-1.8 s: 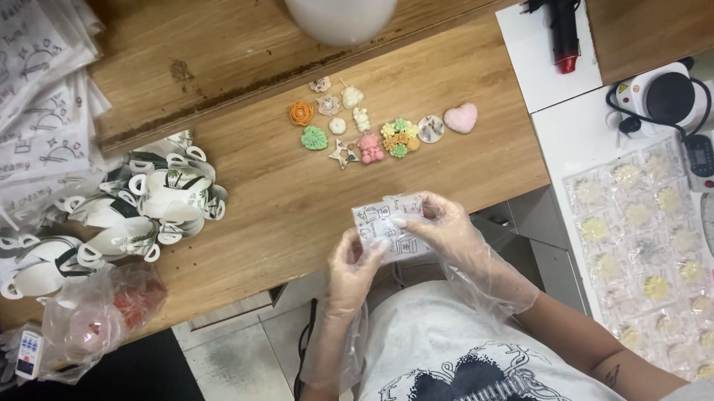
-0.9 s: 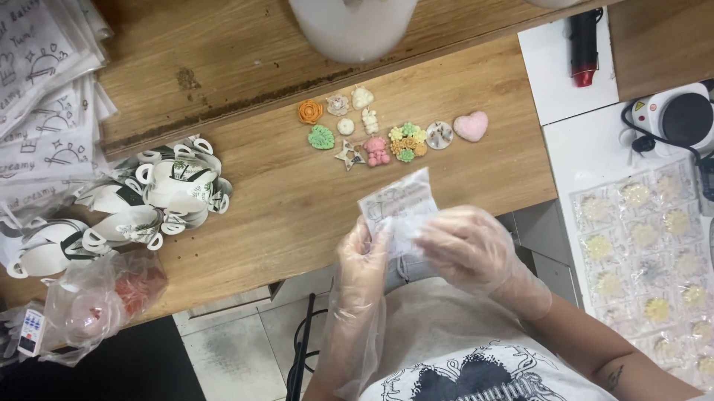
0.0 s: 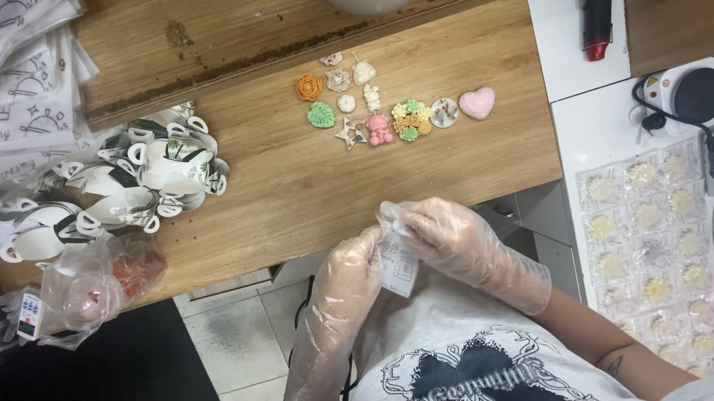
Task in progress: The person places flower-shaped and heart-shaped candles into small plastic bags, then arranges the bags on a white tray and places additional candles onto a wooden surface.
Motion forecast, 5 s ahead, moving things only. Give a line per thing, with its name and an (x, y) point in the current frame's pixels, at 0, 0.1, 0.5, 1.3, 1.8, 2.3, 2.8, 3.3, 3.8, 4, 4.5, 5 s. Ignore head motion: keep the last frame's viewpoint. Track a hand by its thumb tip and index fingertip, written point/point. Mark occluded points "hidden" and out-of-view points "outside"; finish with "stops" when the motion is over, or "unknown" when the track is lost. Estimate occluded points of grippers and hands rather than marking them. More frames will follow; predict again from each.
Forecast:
small printed plastic bag: (396, 256) (400, 261) (409, 251) (377, 261) (391, 261) (383, 202) (358, 205) (340, 214) (319, 230) (308, 234) (299, 237) (298, 225)
small round white candle: (346, 104) (346, 104) (346, 104) (346, 104) (346, 104) (346, 104) (346, 104) (346, 104) (346, 104) (346, 104) (345, 126) (354, 229)
left hand: (376, 250)/(381, 229) (376, 248)/(383, 229) (400, 220)/(389, 207) (366, 213)/(376, 210) (388, 215)/(384, 221) (365, 197)/(332, 162) (339, 196)/(341, 165) (319, 195)/(322, 179) (287, 223)/(308, 208) (276, 228)/(298, 211) (264, 232)/(287, 213) (259, 219)/(278, 200)
right hand: (401, 232)/(393, 207) (407, 218)/(406, 200) (405, 222)/(402, 201) (413, 232)/(394, 221) (415, 239)/(398, 215) (401, 201)/(407, 191) (378, 221)/(372, 200) (381, 221)/(377, 204) (377, 157)/(378, 142) (356, 133)/(355, 111) (349, 136)/(347, 119) (362, 233)/(356, 212)

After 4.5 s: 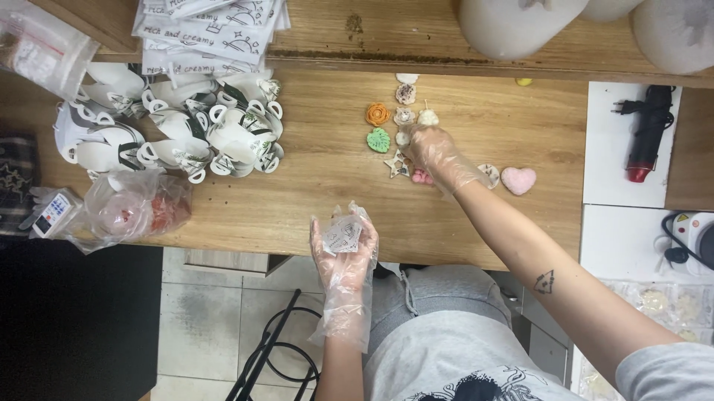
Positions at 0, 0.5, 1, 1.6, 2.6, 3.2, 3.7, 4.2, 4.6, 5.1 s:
small printed plastic bag: (341, 234) (348, 222) (380, 213) (399, 218) (400, 224) (430, 283) (444, 275) (448, 261) (456, 253) (466, 255)
small round white candle: (403, 138) (416, 239) (419, 255) (425, 253) (412, 236) hidden hidden hidden hidden hidden
left hand: (311, 221)/(335, 208) (314, 208)/(333, 194) (339, 198)/(365, 174) (369, 203)/(389, 175) (399, 224)/(391, 171) (413, 254)/(429, 244) (409, 270)/(429, 260) (429, 252)/(427, 228) (435, 240)/(430, 233) (437, 232)/(429, 210)
right hand: (403, 148)/(403, 132) (418, 244)/(412, 222) (410, 265)/(419, 230) (425, 266)/(433, 239) (424, 256)/(425, 240) (468, 298)/(443, 278) (467, 294)/(447, 263) (465, 249)/(443, 241) (471, 239)/(462, 212) (485, 228)/(474, 209)

